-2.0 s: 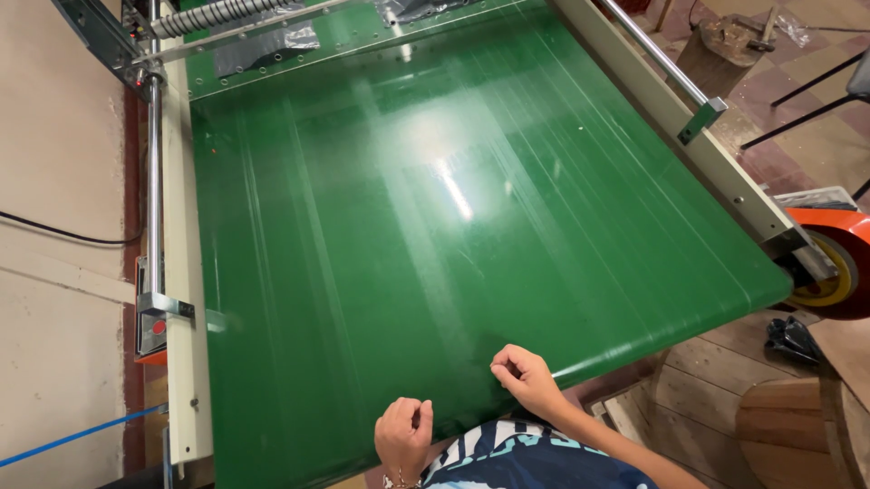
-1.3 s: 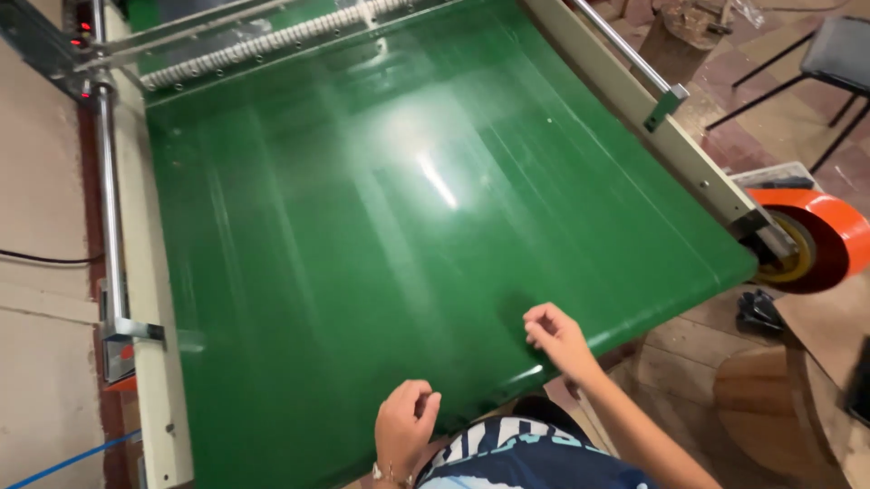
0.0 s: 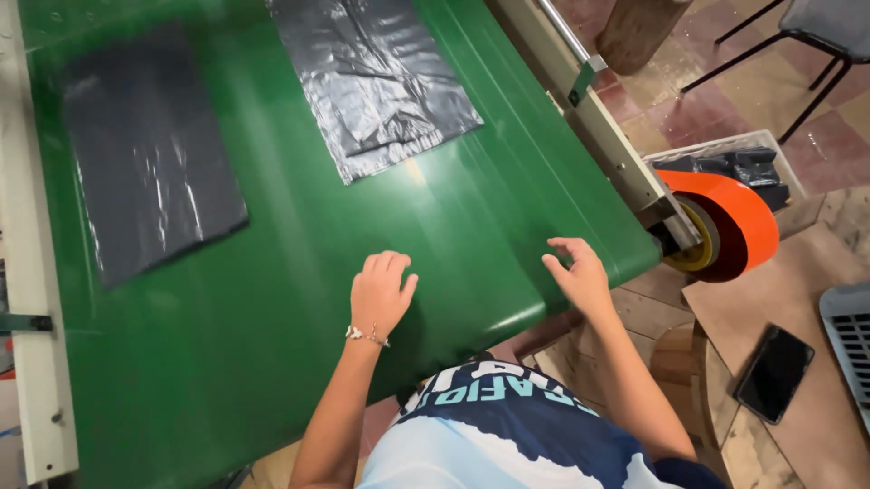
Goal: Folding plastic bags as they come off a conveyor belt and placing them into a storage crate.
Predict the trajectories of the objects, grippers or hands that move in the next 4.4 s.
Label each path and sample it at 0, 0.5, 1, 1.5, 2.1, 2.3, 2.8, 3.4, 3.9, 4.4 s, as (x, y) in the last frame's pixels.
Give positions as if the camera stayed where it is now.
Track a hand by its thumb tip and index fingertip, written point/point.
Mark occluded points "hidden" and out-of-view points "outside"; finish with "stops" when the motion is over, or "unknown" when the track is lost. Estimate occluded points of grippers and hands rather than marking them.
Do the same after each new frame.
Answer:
dark gray plastic bag: (374, 75) (430, 181) (422, 181) (422, 184) (428, 206) (434, 209) (444, 200) (446, 194) (438, 194) (439, 210)
left hand: (413, 276)/(406, 266) (429, 297)/(428, 294) (430, 293)/(429, 298) (459, 342)/(434, 302) (388, 354)/(400, 332) (378, 320)/(384, 308) (378, 160)/(367, 152) (376, 149)/(364, 147) (354, 170)/(401, 176) (374, 219)/(357, 202)
right hand: (546, 258)/(551, 244) (546, 267)/(569, 250) (523, 251)/(558, 234) (525, 249)/(543, 240) (572, 287)/(539, 266) (549, 277)/(533, 272) (494, 154)/(506, 154) (481, 142)/(488, 116) (490, 172)/(489, 163) (492, 232)/(497, 213)

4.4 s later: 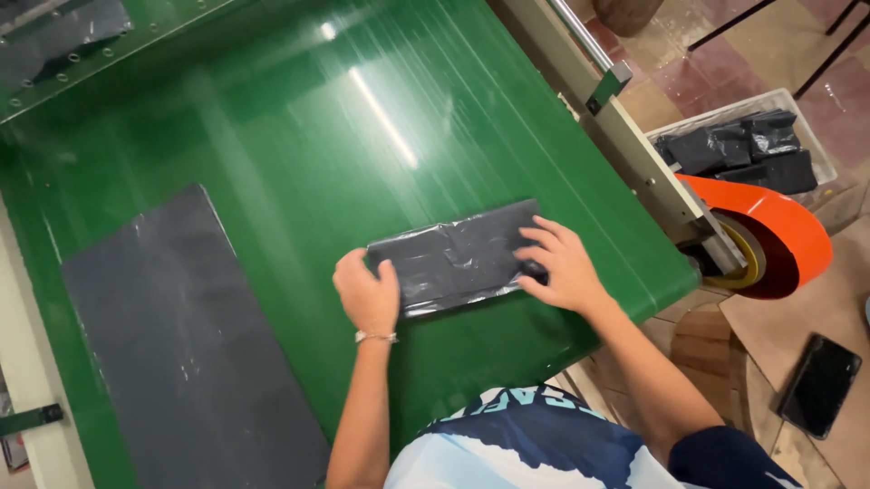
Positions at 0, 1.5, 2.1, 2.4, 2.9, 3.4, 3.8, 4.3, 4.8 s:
dark gray plastic bag: (455, 259) (503, 261) stops
dark gray plastic bag: (190, 353) (190, 353) (190, 353) (209, 346) (212, 344) (267, 375) (291, 318) (299, 328) (290, 360)
left hand: (384, 266)/(364, 252) (458, 262)/(446, 273) (356, 459)/(308, 440) (329, 469)/(292, 449) (256, 484)/(239, 466) outside (151, 338)/(146, 333) (168, 332)/(128, 330) (141, 422)/(200, 386)
right hand: (517, 281)/(520, 258) (531, 281)/(525, 276) (369, 420)/(349, 400) (303, 424)/(283, 405) (270, 430)/(262, 438) (358, 433)/(345, 425) (278, 286)/(283, 282) (273, 263)/(270, 233) (305, 364)/(296, 374)

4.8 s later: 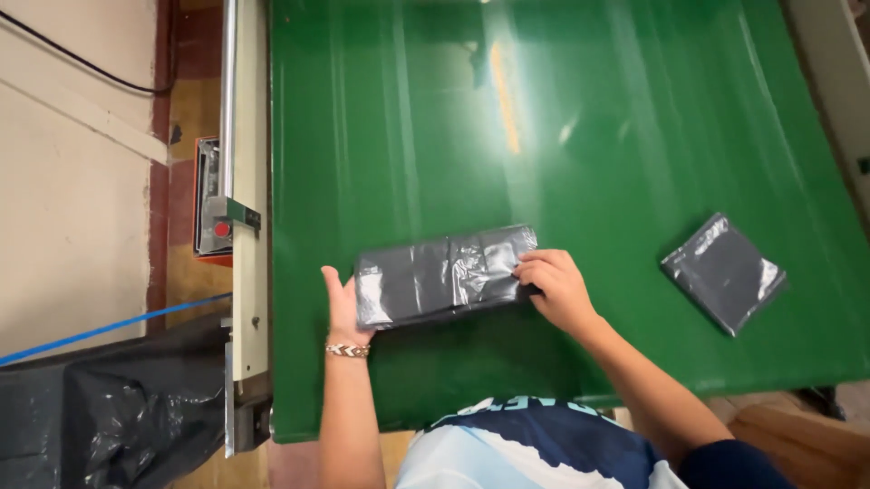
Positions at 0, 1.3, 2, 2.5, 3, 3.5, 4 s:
dark gray plastic bag: (723, 273) (723, 273) (723, 273) (723, 273) (752, 300) (787, 333) outside
dark gray plastic bag: (446, 276) (492, 296) (491, 291) (801, 322) (809, 295) outside outside
left hand: (328, 267)/(379, 260) (441, 289)/(450, 315) (452, 269)/(435, 271) (694, 271)/(671, 267) (705, 247)/(680, 242) (777, 293)/(774, 277) outside
right hand: (525, 280)/(523, 286) (490, 344)/(480, 343) (530, 312)/(520, 308) (730, 312)/(737, 291) (753, 296)/(766, 282) (821, 320)/(869, 268) outside

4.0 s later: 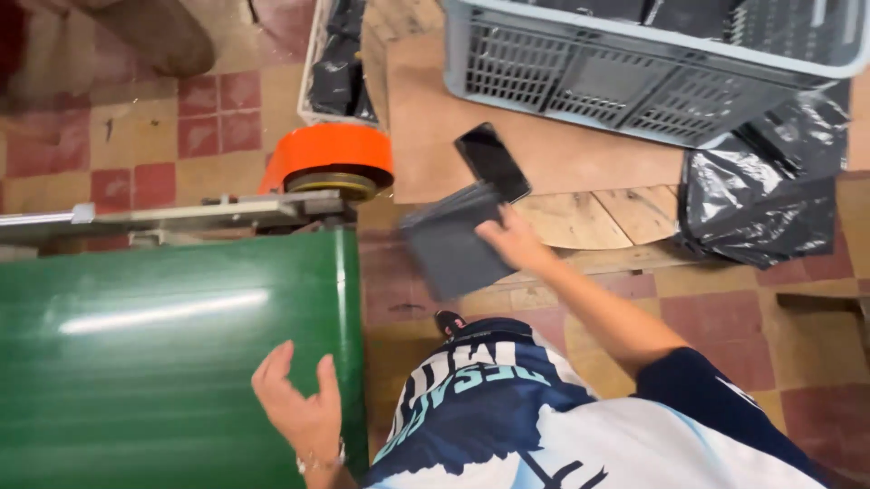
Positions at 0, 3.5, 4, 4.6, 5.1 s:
dark gray plastic bag: (458, 240) (570, 229) stops
dark gray plastic bag: hidden outside outside (194, 452) (159, 487)
right hand: (478, 226)/(501, 204) outside outside (290, 341)/(299, 299) (283, 354)/(288, 333)

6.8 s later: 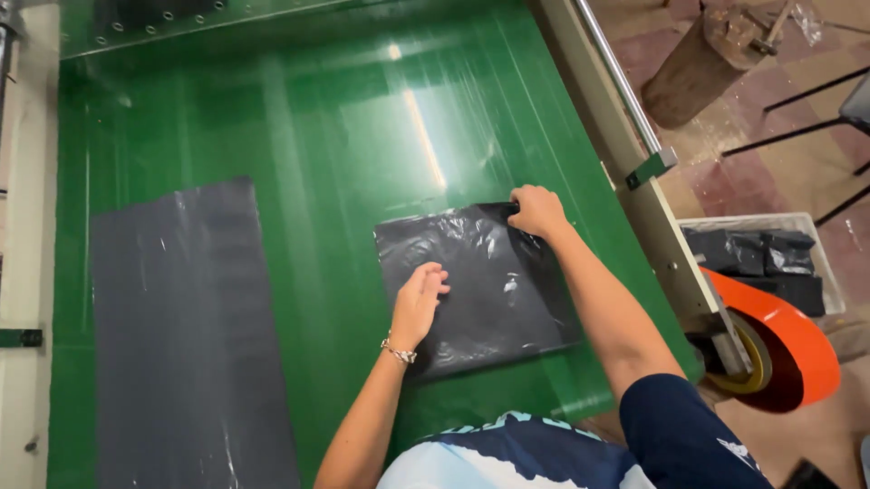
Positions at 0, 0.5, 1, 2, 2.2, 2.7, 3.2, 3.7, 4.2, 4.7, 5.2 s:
dark gray plastic bag: (476, 288) (477, 328) (488, 331) (521, 332) stops
dark gray plastic bag: (188, 342) (188, 342) (188, 342) (188, 342) (188, 342) (188, 342) (190, 353) (186, 359) (234, 371) (284, 332) (261, 339)
left hand: (431, 273)/(436, 268) (374, 308)/(394, 301) (486, 353)/(462, 307) (489, 316)/(470, 318) (491, 321)/(468, 313) outside/(284, 452) outside/(258, 463) outside (119, 415)/(113, 410) (168, 293)/(164, 292) (147, 336)/(209, 328)
right hand: (508, 222)/(514, 207) (564, 342)/(554, 334) (468, 332)/(481, 288) (540, 347)/(532, 339) (555, 368)/(551, 357) (364, 487)/(312, 455) (281, 457)/(259, 451) (282, 435)/(249, 454) (324, 368)/(328, 368) (297, 260)/(307, 233) (261, 279)/(253, 267)

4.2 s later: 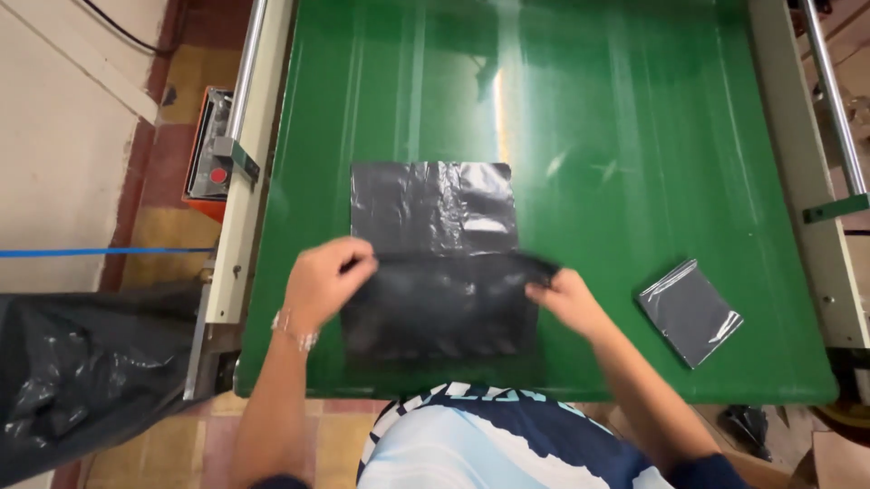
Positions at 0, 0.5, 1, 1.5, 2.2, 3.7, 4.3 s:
dark gray plastic bag: (438, 265) (437, 251) (435, 248) (431, 279) (438, 282) (624, 313) (679, 311)
left hand: (375, 265)/(373, 258) (381, 178)/(374, 176) (372, 208)/(408, 222) (350, 263)/(337, 250) (385, 328)/(379, 330) (608, 288)/(601, 276) (673, 283)/(653, 279)
right hand: (526, 288)/(525, 290) (493, 189)/(505, 167) (482, 192)/(481, 178) (505, 311)/(503, 305) (443, 328)/(438, 283) (675, 335)/(707, 308) (711, 329)/(735, 310)

